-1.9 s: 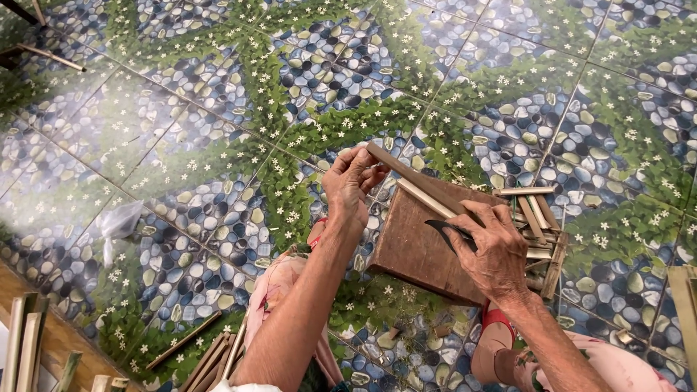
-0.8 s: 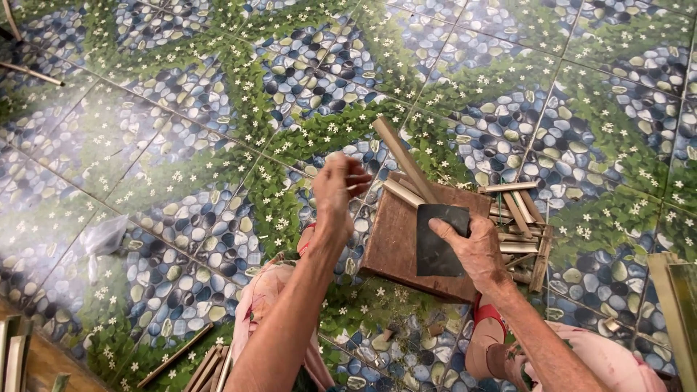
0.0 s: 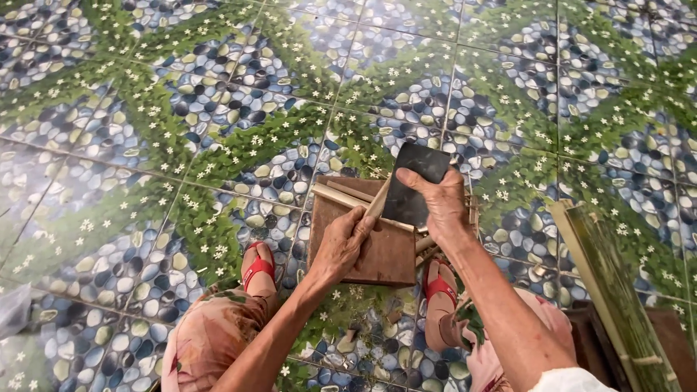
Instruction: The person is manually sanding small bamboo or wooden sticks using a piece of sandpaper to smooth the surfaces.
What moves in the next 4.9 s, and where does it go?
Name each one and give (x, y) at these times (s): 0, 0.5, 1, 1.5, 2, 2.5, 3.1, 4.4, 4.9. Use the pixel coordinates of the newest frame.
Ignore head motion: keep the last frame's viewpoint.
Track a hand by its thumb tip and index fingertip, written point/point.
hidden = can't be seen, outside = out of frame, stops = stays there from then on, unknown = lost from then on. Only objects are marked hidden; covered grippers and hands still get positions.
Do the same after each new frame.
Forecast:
flat bamboo stick: (367, 218) (382, 222) (385, 221) (391, 220) (391, 220) (392, 221) (396, 224) (380, 235) (379, 237)
left hand: (368, 215)/(375, 232) (377, 222)/(388, 237) (381, 225)/(388, 241) (387, 227)/(394, 244) (389, 225)/(395, 242) (390, 227)/(396, 242) (397, 229)/(402, 242) (386, 222)/(397, 237) (386, 223)/(396, 240)
right hand: (403, 174)/(415, 165) (404, 158)/(414, 162) (411, 158)/(419, 164) (417, 156)/(423, 162) (416, 158)/(422, 165) (416, 160)/(422, 163) (420, 158)/(422, 165) (413, 159)/(417, 167) (410, 164)/(417, 173)

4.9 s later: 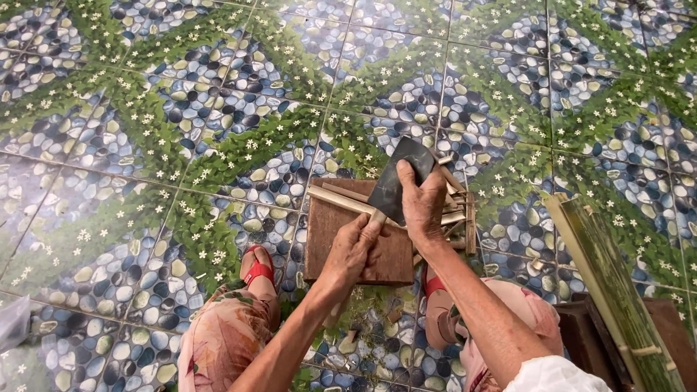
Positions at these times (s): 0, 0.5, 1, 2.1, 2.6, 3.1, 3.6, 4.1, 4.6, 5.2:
flat bamboo stick: (368, 233) (362, 235) (368, 233) (378, 220) (379, 221) (374, 222) (372, 225) stops
dark sandpaper piece: (401, 180) (396, 184) (403, 174) (412, 170) (414, 173) (407, 170) (404, 174) (400, 174) stops
right hand: (396, 160)/(403, 168) (384, 164)/(395, 162) (399, 156)/(403, 160) (404, 150)/(402, 159) (408, 150)/(404, 162) (408, 151)/(407, 161) (402, 155)/(404, 163) (399, 154)/(403, 165) (394, 159)/(396, 170) (398, 160)/(401, 165)

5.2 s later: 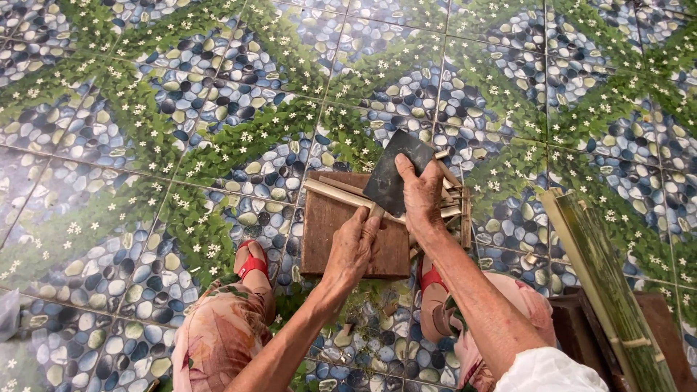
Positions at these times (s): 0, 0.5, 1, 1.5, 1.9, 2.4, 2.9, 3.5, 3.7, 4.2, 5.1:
flat bamboo stick: (370, 222) (371, 214) (357, 217) (355, 211) (341, 204) (297, 189) (296, 210) (303, 207) (308, 205) (287, 193) (292, 187)
dark sandpaper piece: (397, 171) (408, 166) (395, 169) (439, 150) (435, 152) (331, 259) (331, 266) (335, 252) (339, 245) (348, 234) (360, 229)
left hand: (375, 216)/(383, 230) (373, 217)/(372, 224) (363, 215)/(366, 221) (356, 207)/(358, 217) (351, 202)/(342, 196) (299, 178)/(302, 167) (244, 161)/(276, 165) (250, 163)/(280, 167) (246, 166)/(277, 165) (233, 160)/(234, 162) (221, 161)/(238, 138)
right hand: (399, 153)/(402, 158) (402, 146)/(399, 157) (393, 146)/(399, 162) (447, 137)/(445, 149) (438, 139)/(441, 146) (330, 264)/(331, 264) (328, 267)/(330, 261) (335, 254)/(341, 245) (339, 245)/(344, 235) (347, 238)/(338, 239) (355, 220)/(346, 219)

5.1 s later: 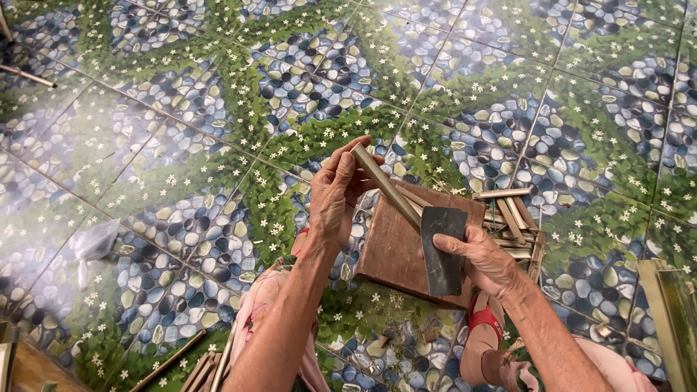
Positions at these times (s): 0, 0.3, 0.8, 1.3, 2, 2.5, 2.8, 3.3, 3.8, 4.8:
flat bamboo stick: (393, 193) (391, 193) (388, 198) (390, 194) (419, 216) (429, 230) (425, 237) (424, 236) stops
dark sandpaper piece: (443, 250) (440, 246) (439, 243) (443, 243) (500, 204) (497, 205) (501, 202) (500, 205) (488, 213) (504, 214)
left hand: (346, 155)/(362, 138) (346, 154)/(356, 148) (339, 152)/(348, 160) (347, 156)/(354, 151) (425, 202)/(429, 220) (437, 227)/(437, 242) (437, 227)/(438, 244) (435, 227)/(435, 245) (427, 231)/(425, 243) (421, 239)/(433, 226)
right hand: (441, 240)/(432, 237) (437, 235)/(431, 234) (429, 227)/(425, 235) (440, 230)/(430, 230) (498, 195)/(502, 191) (489, 193)/(493, 187) (486, 187)/(489, 183) (489, 191)/(490, 187) (476, 197)/(477, 194) (498, 202)/(511, 199)

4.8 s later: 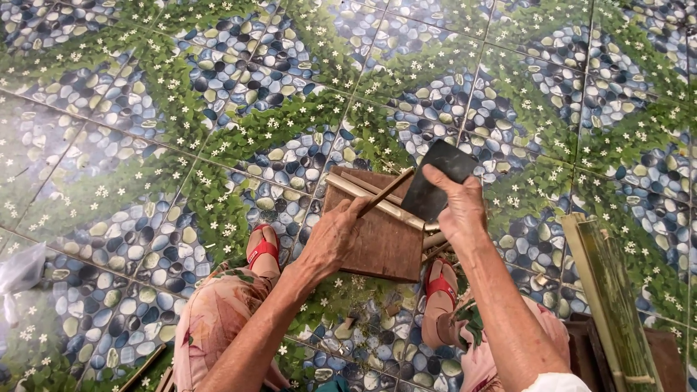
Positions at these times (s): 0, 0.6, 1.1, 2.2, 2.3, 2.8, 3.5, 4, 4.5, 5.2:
dark sandpaper piece: (437, 180) (422, 181) (441, 173) (415, 187) (433, 176) (431, 175) (408, 186) stops
left hand: (360, 218)/(370, 202) (360, 228)/(380, 195) (380, 224)/(380, 213) (378, 223)/(375, 208) stops
right hand: (430, 168)/(441, 164) (415, 168)/(417, 166) (435, 157)/(435, 155) (395, 178)/(411, 172) (420, 162)/(431, 159) (419, 165)/(432, 166) (393, 180)/(408, 161) (395, 176)/(421, 143) (393, 175)/(418, 142) (394, 170)/(428, 135)

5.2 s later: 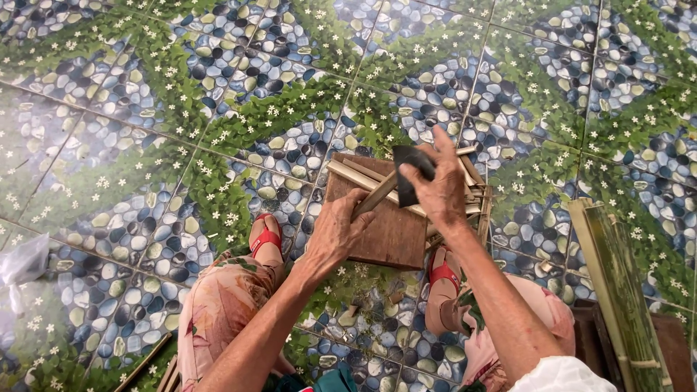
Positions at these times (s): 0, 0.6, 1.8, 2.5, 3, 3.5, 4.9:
flat bamboo stick: (363, 209) (364, 202) (356, 189) (342, 200) (347, 204) (348, 203) (365, 202)
dark sandpaper piece: (411, 173) (459, 156) (435, 170) (358, 254) (360, 253) (359, 252) (421, 183)
left hand: (376, 215)/(375, 198) (373, 212)/(372, 194) (357, 187)/(369, 183) (314, 153)/(309, 143) (311, 155)/(319, 157) (326, 159)/(320, 154) (372, 197)/(372, 213)
right hand: (398, 160)/(432, 124) (451, 143)/(462, 145) (423, 155)/(429, 144) (354, 264)/(359, 251) (361, 267)/(373, 257) (361, 266)/(377, 257) (401, 164)/(406, 157)

